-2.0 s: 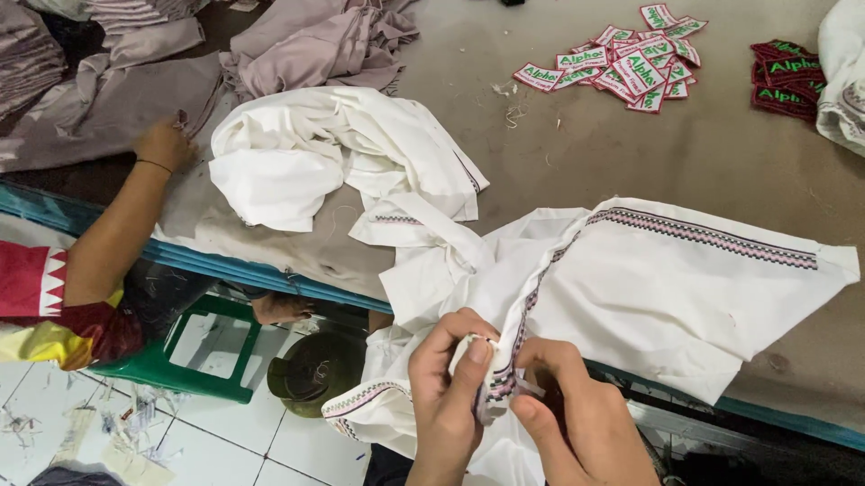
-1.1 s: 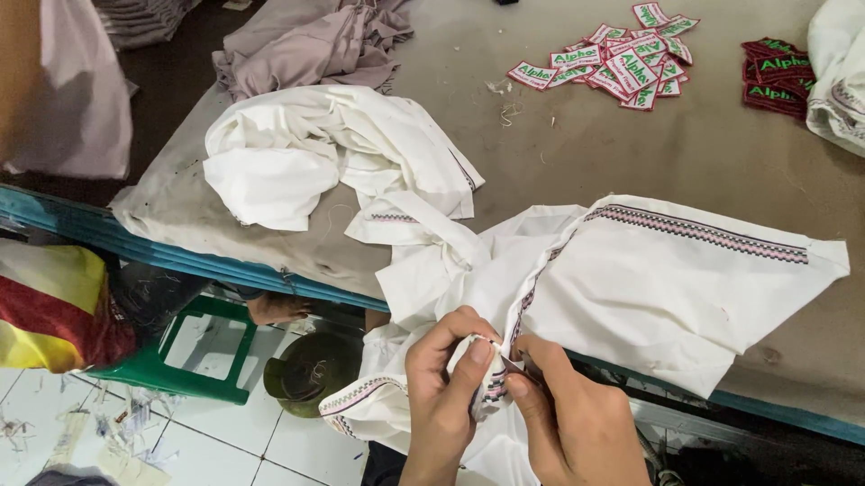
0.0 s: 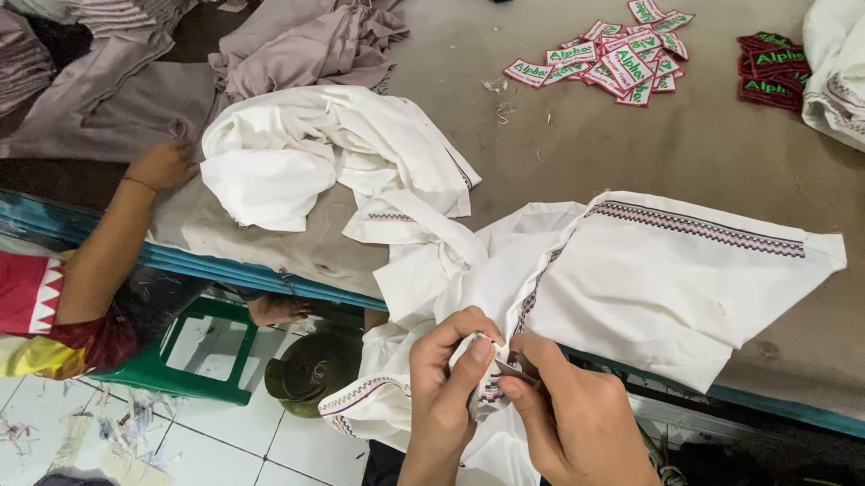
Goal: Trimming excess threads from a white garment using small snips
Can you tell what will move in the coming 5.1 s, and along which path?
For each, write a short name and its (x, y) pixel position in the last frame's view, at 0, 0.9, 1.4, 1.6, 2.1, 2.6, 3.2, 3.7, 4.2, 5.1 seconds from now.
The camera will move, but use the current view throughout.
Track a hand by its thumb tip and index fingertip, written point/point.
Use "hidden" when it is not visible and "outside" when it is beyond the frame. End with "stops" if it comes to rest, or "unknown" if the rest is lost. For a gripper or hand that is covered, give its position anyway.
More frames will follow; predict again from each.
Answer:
white garment with pink and black patterned trim: (546, 297) (550, 298) (550, 299) (553, 300) (552, 303) (557, 307) (551, 312) (537, 313) (539, 314) (550, 322)
small metal thread snips: (519, 373) (513, 365) (510, 364) (507, 365) (520, 371) (516, 383) (515, 392) (573, 345) (615, 379) (562, 386)
left hand: (487, 341)/(497, 354) (488, 338)/(497, 359) (488, 341)/(497, 356) (486, 345)/(493, 358) (482, 345)/(478, 339) (482, 379)/(479, 361) (489, 396)/(480, 365) (498, 350)/(518, 342) (534, 367)/(537, 362) (540, 372)/(542, 369)
right hand: (513, 382)/(515, 354) (516, 382)/(513, 364) (515, 380)/(513, 357) (512, 381)/(508, 357) (517, 379)/(526, 354) (505, 396)/(517, 374) (507, 404)/(518, 385) (536, 360)/(517, 313) (592, 382)/(586, 339) (558, 403)/(566, 372)

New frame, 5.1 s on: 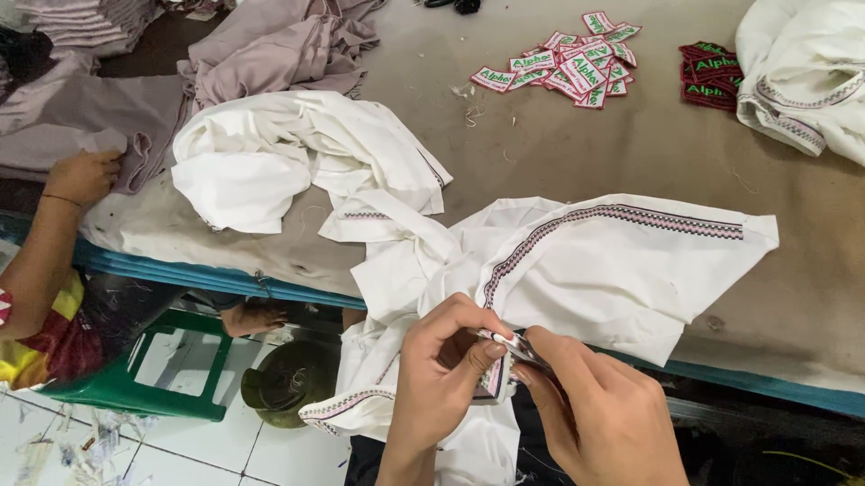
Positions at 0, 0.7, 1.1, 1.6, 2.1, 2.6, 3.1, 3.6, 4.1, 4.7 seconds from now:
white garment with pink and black patterned trim: (514, 293) (519, 295) (526, 298) (529, 298) (529, 298) (537, 299) (549, 300) (548, 297) (542, 291) (531, 304)
small metal thread snips: (527, 354) (525, 357) (531, 366) (529, 365) (529, 368) (525, 372) (527, 375) (526, 372) stops
left hand: (505, 337)/(508, 337) (505, 340)/(508, 341) (508, 354)/(515, 350) (502, 351)/(511, 344) (502, 354)/(511, 347) (507, 354)/(515, 353) (501, 362)/(513, 359) (505, 357)/(515, 356) (506, 355)/(517, 356) (497, 366)/(507, 359)
right hand: (524, 370)/(531, 340) (521, 372)/(527, 345) (516, 384)/(522, 356) (524, 380)/(519, 351) (524, 383)/(517, 349) (523, 386)/(521, 367) (524, 391)/(524, 376) (521, 386)/(523, 376) (514, 376)/(514, 356) (517, 384)/(516, 351)

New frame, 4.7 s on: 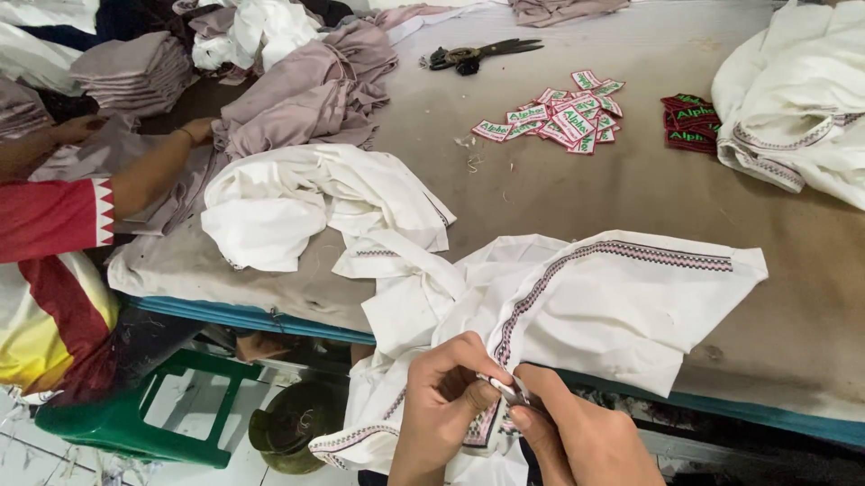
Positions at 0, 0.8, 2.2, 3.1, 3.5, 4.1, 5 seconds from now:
white garment with pink and black patterned trim: (524, 328) (518, 334) (509, 335) (505, 335) (502, 333) stops
small metal thread snips: (523, 396) (523, 401) (549, 446) (530, 430) (590, 426) (545, 436) (542, 435)
left hand: (495, 384)/(505, 380) (492, 391)/(500, 383) (499, 381)/(496, 376) (495, 368)/(497, 370) (470, 356)/(476, 358) (479, 364)/(483, 364) (488, 369)/(484, 372)
right hand: (519, 410)/(517, 379) (519, 413)/(521, 380) (513, 388)/(506, 374) (516, 370)/(512, 369) (567, 386)/(558, 395) (501, 374)/(499, 372) (515, 367)/(515, 370)

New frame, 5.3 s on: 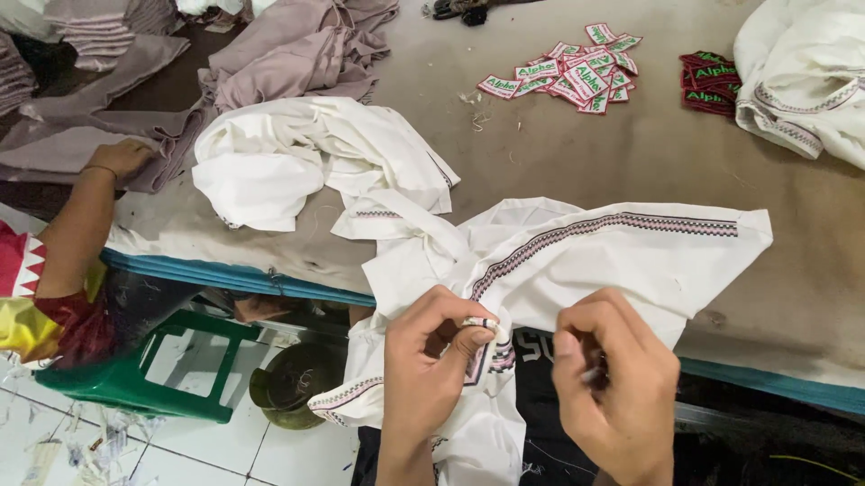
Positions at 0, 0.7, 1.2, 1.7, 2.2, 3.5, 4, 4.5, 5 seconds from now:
white garment with pink and black patterned trim: (514, 290) (515, 289) (511, 293) (512, 296) (510, 293) (533, 286) (534, 285) (542, 287) (564, 272)
small metal thread snips: (593, 371) (518, 339) (513, 337) (512, 344) (500, 344) (510, 353) (516, 358) (529, 373) (544, 364)
left hand: (493, 321)/(494, 326) (484, 318)/(497, 323) (486, 322)/(495, 325) (482, 329)/(493, 329) (478, 330)/(489, 332) (487, 341)/(502, 343) (500, 343)/(506, 345) (516, 355)/(522, 359) (528, 347)/(524, 362)
right hand: (566, 330)/(563, 347) (516, 347)/(514, 327) (516, 346)/(508, 324) (514, 350)/(505, 326) (514, 349)/(502, 330) (519, 365)/(508, 336) (526, 365)/(516, 335) (534, 379)/(528, 360) (520, 384)/(523, 358)

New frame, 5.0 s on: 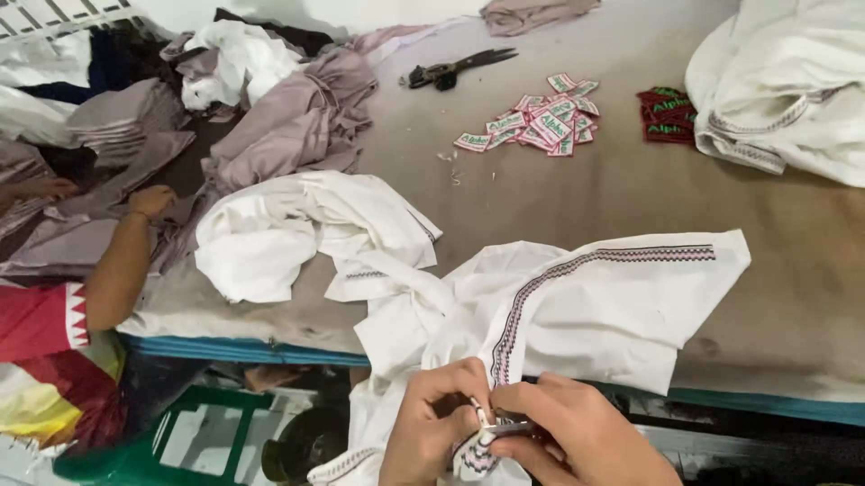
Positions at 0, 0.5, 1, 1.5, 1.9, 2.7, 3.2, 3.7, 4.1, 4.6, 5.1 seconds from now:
white garment with pink and black patterned trim: (514, 335) (518, 338) (515, 353) (511, 354) (499, 357) (490, 346) (468, 356) (460, 357) (450, 351) (464, 348) (472, 346)
small metal thread snips: (514, 427) (514, 416) (517, 433) (532, 412) (522, 417) (532, 369) (526, 383) (534, 389) (521, 387) (530, 405) (535, 407)
left hand: (482, 415)/(489, 428) (481, 407)/(497, 410) (486, 418)/(501, 418) (499, 407)/(516, 405) (488, 395)/(500, 400) (453, 371)/(462, 362) (448, 385)/(448, 361) (439, 373)/(450, 365) (442, 383)/(446, 369) (456, 387)/(461, 377) (456, 381)/(467, 375)
right hand: (492, 451)/(493, 422) (501, 431)/(499, 404) (504, 441)/(506, 417) (515, 426)/(520, 414) (505, 422)/(503, 403) (474, 372)/(476, 374) (475, 384)/(475, 381) (473, 382)/(477, 388) (466, 382)/(469, 388) (471, 392)/(473, 391) (474, 389)/(476, 398)

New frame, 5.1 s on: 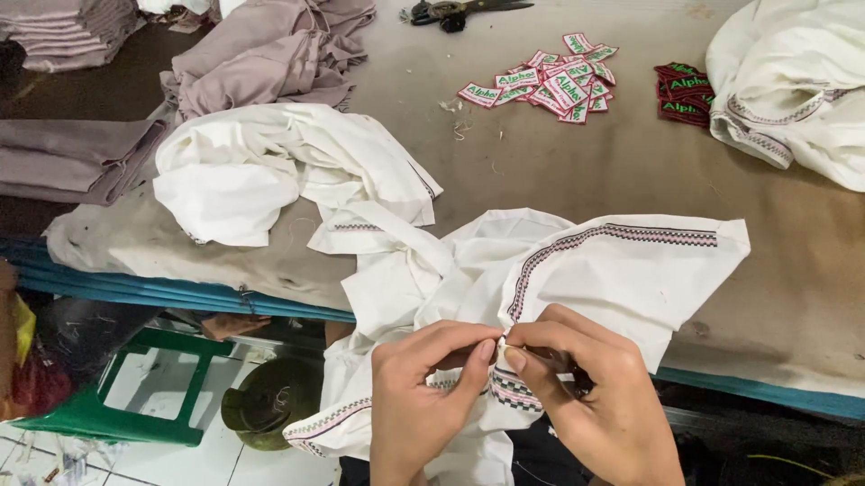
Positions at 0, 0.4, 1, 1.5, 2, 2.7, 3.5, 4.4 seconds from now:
white garment with pink and black patterned trim: (510, 305) (507, 302) (509, 303) (534, 312) (527, 311) (487, 309) (469, 317) (464, 325)
small metal thread snips: (577, 377) (575, 379) (535, 375) (465, 346) (455, 331) (493, 253) (580, 260) (682, 261)
left hand: (490, 343)/(502, 336) (488, 352)/(491, 344) (473, 340)/(473, 338) (410, 320)/(414, 323) (404, 319)/(382, 308) (376, 421)/(393, 424) (343, 480)/(362, 463) (357, 372)/(364, 356)
right hand: (509, 352)/(506, 362) (507, 353)/(503, 356) (491, 347)/(487, 341) (436, 326)/(431, 325) (421, 323)/(431, 320) (491, 273)/(482, 247) (568, 249)/(563, 231) (678, 252)/(671, 245)

